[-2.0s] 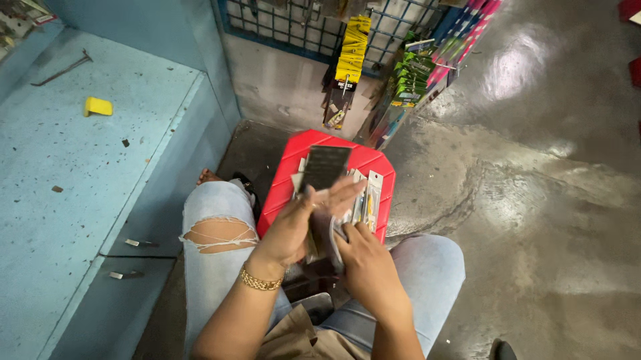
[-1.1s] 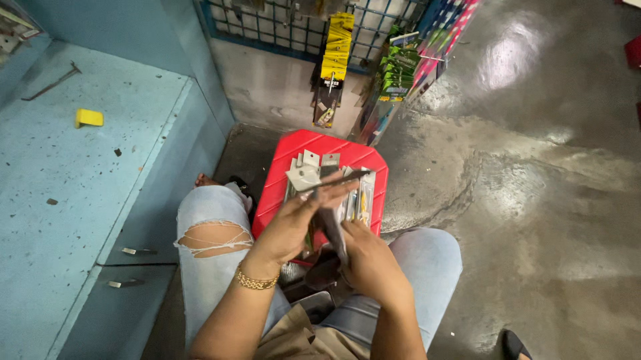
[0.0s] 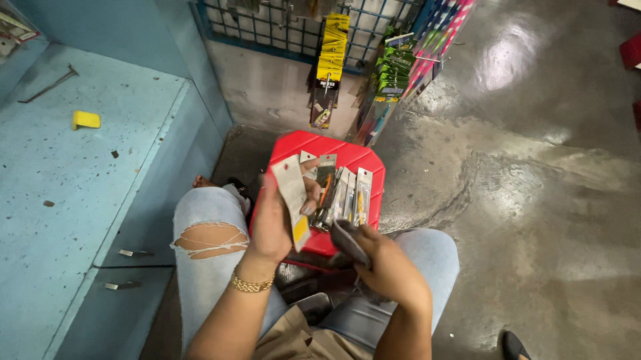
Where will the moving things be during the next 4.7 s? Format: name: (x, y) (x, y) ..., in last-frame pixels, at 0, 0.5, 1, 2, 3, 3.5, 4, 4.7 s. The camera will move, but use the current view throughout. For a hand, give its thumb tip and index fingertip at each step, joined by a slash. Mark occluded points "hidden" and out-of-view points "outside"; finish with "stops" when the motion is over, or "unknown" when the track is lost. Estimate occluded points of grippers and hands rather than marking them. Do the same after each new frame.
dark gray cloth: (351, 247) (351, 229) (393, 213) (415, 118) (396, 104) (416, 161) (395, 183) (384, 184)
fishing lure packet with yellow label: (293, 200) (316, 195) (432, 128) (457, 11) outside stops
orange fishing lure packet: (324, 186) (324, 186) (324, 186) (324, 186) (324, 186) (324, 186) (324, 186) (339, 170)
left hand: (266, 180)/(320, 170) (310, 192)/(312, 173) (248, 153)/(255, 179) (252, 158)/(261, 164) (255, 158)/(264, 165) (252, 159)/(262, 164) (326, 193)/(315, 175) (336, 184)/(317, 174)
right hand: (364, 271)/(347, 250) (328, 241)/(354, 206) (419, 166)/(441, 151) (457, 48)/(461, 43) (427, 42)/(430, 46) (465, 134)/(450, 118) (419, 171)/(413, 157) (399, 173)/(392, 165)

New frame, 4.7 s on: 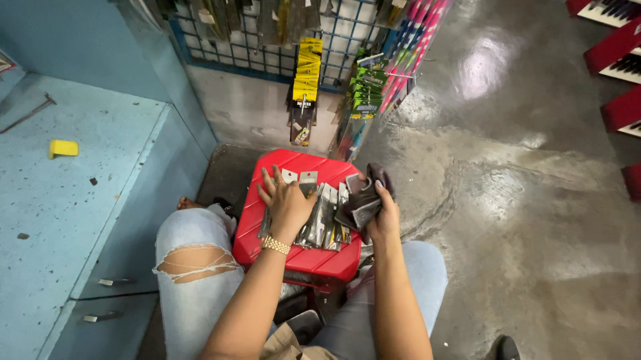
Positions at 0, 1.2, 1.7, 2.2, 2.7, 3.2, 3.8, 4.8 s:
dark gray cloth: (364, 200) (362, 204) (385, 238) (368, 235) (361, 240) (357, 239) stops
orange fishing lure packet: (306, 194) (282, 201) (308, 213) (335, 227) (329, 243) stops
left hand: (317, 202)/(297, 192) (279, 189)/(282, 190) (307, 214)/(306, 178) (330, 240)/(320, 249) (337, 253)/(326, 255) (334, 251)/(322, 255) (332, 252)/(320, 257) (329, 248)/(313, 254)
right hand: (377, 188)/(370, 180) (415, 207)/(387, 182) (379, 201)/(371, 170) (349, 209)/(341, 178) (337, 253)/(325, 185) (337, 253)/(327, 187) (334, 252)/(325, 188) (338, 250)/(330, 192)

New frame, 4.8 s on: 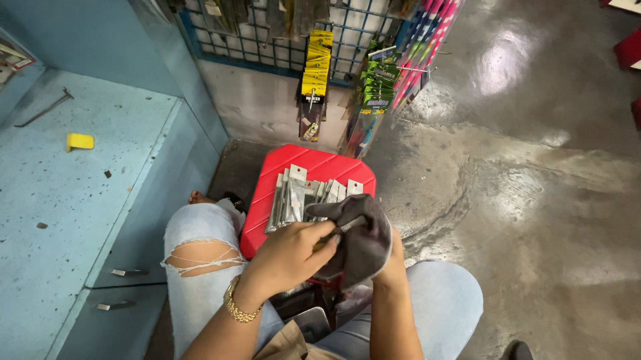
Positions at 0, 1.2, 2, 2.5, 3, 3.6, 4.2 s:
dark gray cloth: (361, 238) (360, 238) (357, 236) (365, 240) (368, 241) (371, 241) (378, 239)
orange fishing lure packet: (335, 235) (336, 235) (336, 230) (341, 231) (343, 232) (344, 226) (346, 228)
left hand: (336, 245)/(320, 251) (334, 246)/(323, 251) (333, 245)/(320, 249) (337, 244)/(328, 253) (339, 244)/(331, 253) (338, 236)/(342, 238) (341, 237)/(342, 236)
right hand: (345, 248)/(337, 188) (347, 250)/(341, 194) (341, 247)/(336, 195) (350, 242)/(345, 193) (352, 238)/(348, 191) (355, 242)/(351, 196) (360, 237)/(356, 193)

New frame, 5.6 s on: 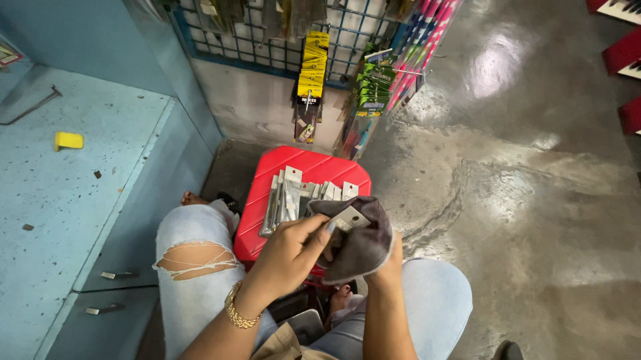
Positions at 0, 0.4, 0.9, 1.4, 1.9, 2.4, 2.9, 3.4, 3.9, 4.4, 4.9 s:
orange fishing lure packet: (338, 229) (339, 233) (334, 231) hidden hidden hidden (338, 236) (344, 239) (352, 239) stops
left hand: (331, 236)/(327, 246) (335, 242)/(329, 251) (333, 243)/(334, 243) (331, 250)/(330, 254) (330, 247)/(329, 250) (330, 243)/(325, 249) (341, 249)/(330, 255) (345, 250)/(340, 250) stops
right hand: (347, 242)/(345, 202) (347, 239)/(344, 201) (348, 246)/(344, 209) (344, 245)/(341, 209) (345, 248)/(344, 214) (347, 245)/(344, 212) (352, 244)/(349, 212) (357, 243)/(354, 213) (363, 248)/(360, 219) stops

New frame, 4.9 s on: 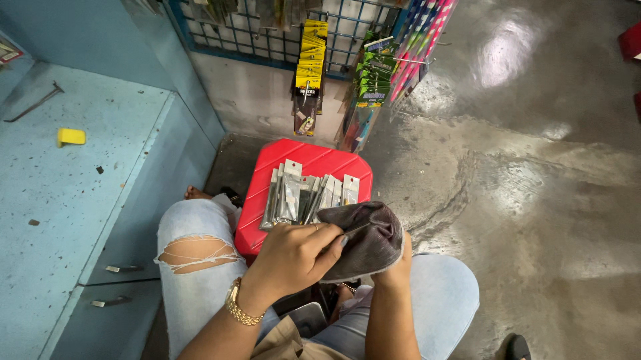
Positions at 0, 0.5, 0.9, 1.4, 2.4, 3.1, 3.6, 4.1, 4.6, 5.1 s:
dark gray cloth: (368, 241) (365, 241) (366, 241) (366, 241) (361, 236) (359, 233) (361, 235) (371, 224) (376, 227) (377, 229)
orange fishing lure packet: (350, 233) (347, 232) (347, 231) (347, 231) (341, 228) (342, 226) (343, 225) (331, 208) (369, 207) (384, 208)
left hand: (341, 245)/(337, 245) (337, 245)/(331, 246) (339, 247)/(333, 247) (338, 245)/(332, 247) (334, 241)/(327, 244) (329, 244)/(331, 243) (331, 242)/(335, 237) (313, 217)/(326, 209) (345, 253)/(344, 200) (354, 253)/(354, 242)
right hand: (363, 239)/(360, 214) (362, 236)/(358, 212) (362, 236)/(359, 213) (363, 236)/(359, 215) (360, 233)/(356, 214) (357, 238)/(352, 221) (362, 235)/(357, 218) (370, 228)/(365, 213) (363, 231)/(358, 217) (363, 236)/(358, 223)

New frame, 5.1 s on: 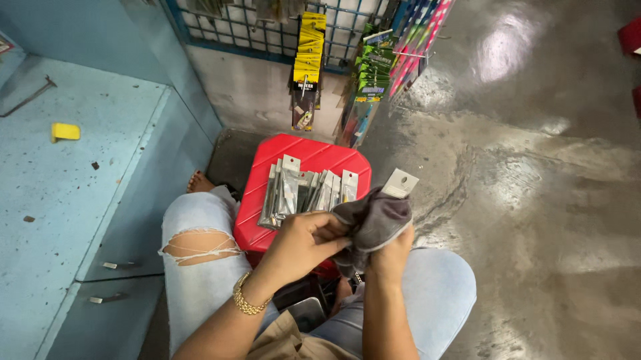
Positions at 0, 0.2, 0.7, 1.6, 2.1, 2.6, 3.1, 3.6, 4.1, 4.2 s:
dark gray cloth: (376, 225) (377, 225) (376, 230) (347, 235) (346, 230) (349, 233) (345, 237) (349, 229) (344, 235) (346, 236)
orange fishing lure packet: (383, 204) (381, 204) (384, 206) (339, 208) (333, 202) (327, 200) (310, 198) (297, 190) (300, 193) (305, 195)
left hand: (353, 249)/(352, 237) (352, 251)/(352, 242) (355, 258)/(352, 250) (333, 220)/(333, 217) (324, 218)/(321, 217) (311, 212)/(311, 213) (291, 207)/(289, 201) (307, 210)/(300, 196) (316, 215)/(308, 203) (320, 215)/(312, 203)
right hand: (362, 231)/(357, 218) (361, 232)/(356, 219) (360, 235)/(354, 223) (348, 230)/(343, 214) (339, 221)/(347, 212) (335, 234)/(350, 210) (345, 239)/(350, 224) (341, 239)/(351, 220) (336, 238)/(344, 225) (336, 237)/(345, 222)

